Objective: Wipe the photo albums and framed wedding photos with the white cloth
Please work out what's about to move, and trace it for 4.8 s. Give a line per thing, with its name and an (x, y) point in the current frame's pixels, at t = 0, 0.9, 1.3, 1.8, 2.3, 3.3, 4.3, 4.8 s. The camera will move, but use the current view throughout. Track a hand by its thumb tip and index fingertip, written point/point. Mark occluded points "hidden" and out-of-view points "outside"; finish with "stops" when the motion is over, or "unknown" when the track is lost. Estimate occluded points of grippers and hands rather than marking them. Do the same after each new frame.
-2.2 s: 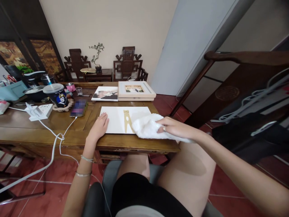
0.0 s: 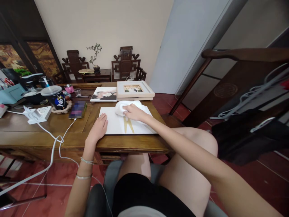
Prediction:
white fluffy cloth: (128, 107) (125, 108) (125, 122) (125, 110) (120, 124) (140, 107) (137, 105) (154, 131)
right hand: (125, 112)/(125, 116) (118, 116)/(117, 118) (123, 138)/(121, 140) (117, 117)/(116, 118) (124, 132)/(126, 137) (137, 109)/(136, 112) (139, 107)/(141, 108) (165, 138)/(170, 140)

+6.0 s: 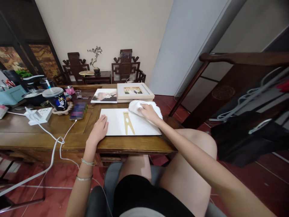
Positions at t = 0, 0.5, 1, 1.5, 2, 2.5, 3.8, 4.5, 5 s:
white fluffy cloth: (144, 108) (133, 110) (129, 127) (125, 112) (125, 122) (117, 113) hidden (153, 122) (145, 116)
dark wedding photo plaque with white back and gold stand: (129, 122) (129, 122) (129, 122) (129, 122) (129, 122) (129, 122) (129, 122) (129, 119) (125, 114)
left hand: (108, 122)/(109, 118) (108, 122)/(109, 118) (108, 122)/(109, 118) (108, 122)/(109, 117) (107, 122)/(110, 117) (101, 114)/(104, 112) (109, 122)/(110, 118) (101, 115)/(99, 110) (99, 116)/(95, 101)
right hand: (140, 109)/(140, 112) (128, 116)/(125, 118) (130, 141)/(128, 144) (118, 119)/(115, 119) (129, 130)/(127, 135) (113, 122)/(109, 123) unknown

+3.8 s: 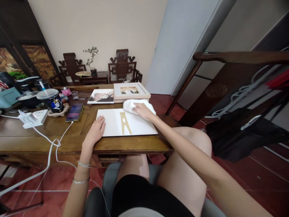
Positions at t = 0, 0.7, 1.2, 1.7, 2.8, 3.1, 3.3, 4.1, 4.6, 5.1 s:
white fluffy cloth: hidden (150, 122) (141, 115) (151, 127) (144, 125) stops
dark wedding photo plaque with white back and gold stand: (125, 122) (125, 120) (120, 115) (127, 101) (99, 124) (98, 122) (96, 119) (100, 102) (99, 103) (102, 103)
left hand: (105, 123)/(107, 119) (97, 116)/(95, 111) (93, 117)/(89, 102) (101, 126)/(100, 122) (87, 140)/(87, 144) (87, 137)/(87, 141) (88, 133)/(86, 137) (97, 105)/(97, 106) (99, 103)/(100, 106) (101, 104)/(103, 105)

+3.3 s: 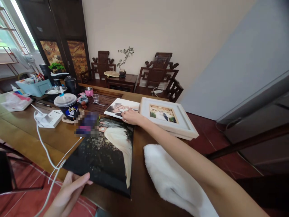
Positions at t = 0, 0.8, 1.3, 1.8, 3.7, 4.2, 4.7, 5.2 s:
white fluffy cloth: (174, 179) (174, 179) (174, 179) (174, 179) (168, 165) (260, 184) outside (176, 154)
dark wedding photo plaque with white back and gold stand: (107, 152) (118, 121) (117, 118) (121, 120) hidden hidden (120, 120) (120, 120)
light wooden framed wedding photo with golden backdrop: (163, 114) (163, 114) (163, 114) (163, 114) (136, 129) (145, 153) (153, 176) (161, 197)
left hand: (90, 172)/(86, 174) (114, 122)/(114, 123) (117, 118)/(119, 120) (119, 120)/(122, 121) (90, 131)/(95, 122) unknown
right hand: (123, 119)/(123, 117) (126, 112)/(124, 111) (124, 117)/(122, 113) (137, 108)/(136, 112) (165, 204)/(165, 191) outside outside (192, 193)/(169, 175)

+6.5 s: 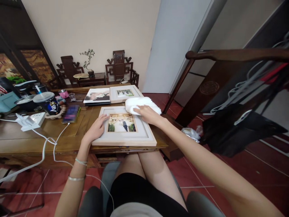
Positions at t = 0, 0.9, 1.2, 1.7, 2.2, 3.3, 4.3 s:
white fluffy cloth: (142, 106) (123, 128) (152, 129) (137, 105) (144, 125) (133, 107) (131, 103)
right hand: (144, 114)/(135, 113) (122, 142)/(112, 141) (152, 143)/(141, 143) (136, 113)/(130, 112) (147, 136)/(135, 136) (133, 116)/(123, 112) (130, 113)/(121, 109)

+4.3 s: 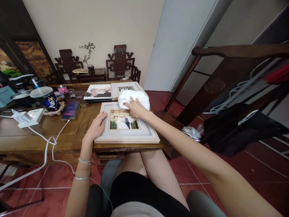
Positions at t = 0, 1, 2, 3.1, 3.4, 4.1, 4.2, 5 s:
white fluffy cloth: (134, 100) (122, 103) (122, 124) (117, 103) (131, 101) (149, 117) (152, 119) (142, 123)
right hand: (132, 110)/(123, 106) (120, 115)/(111, 112) (121, 138)/(112, 137) (112, 110)/(110, 110) (127, 108)/(123, 107) unknown

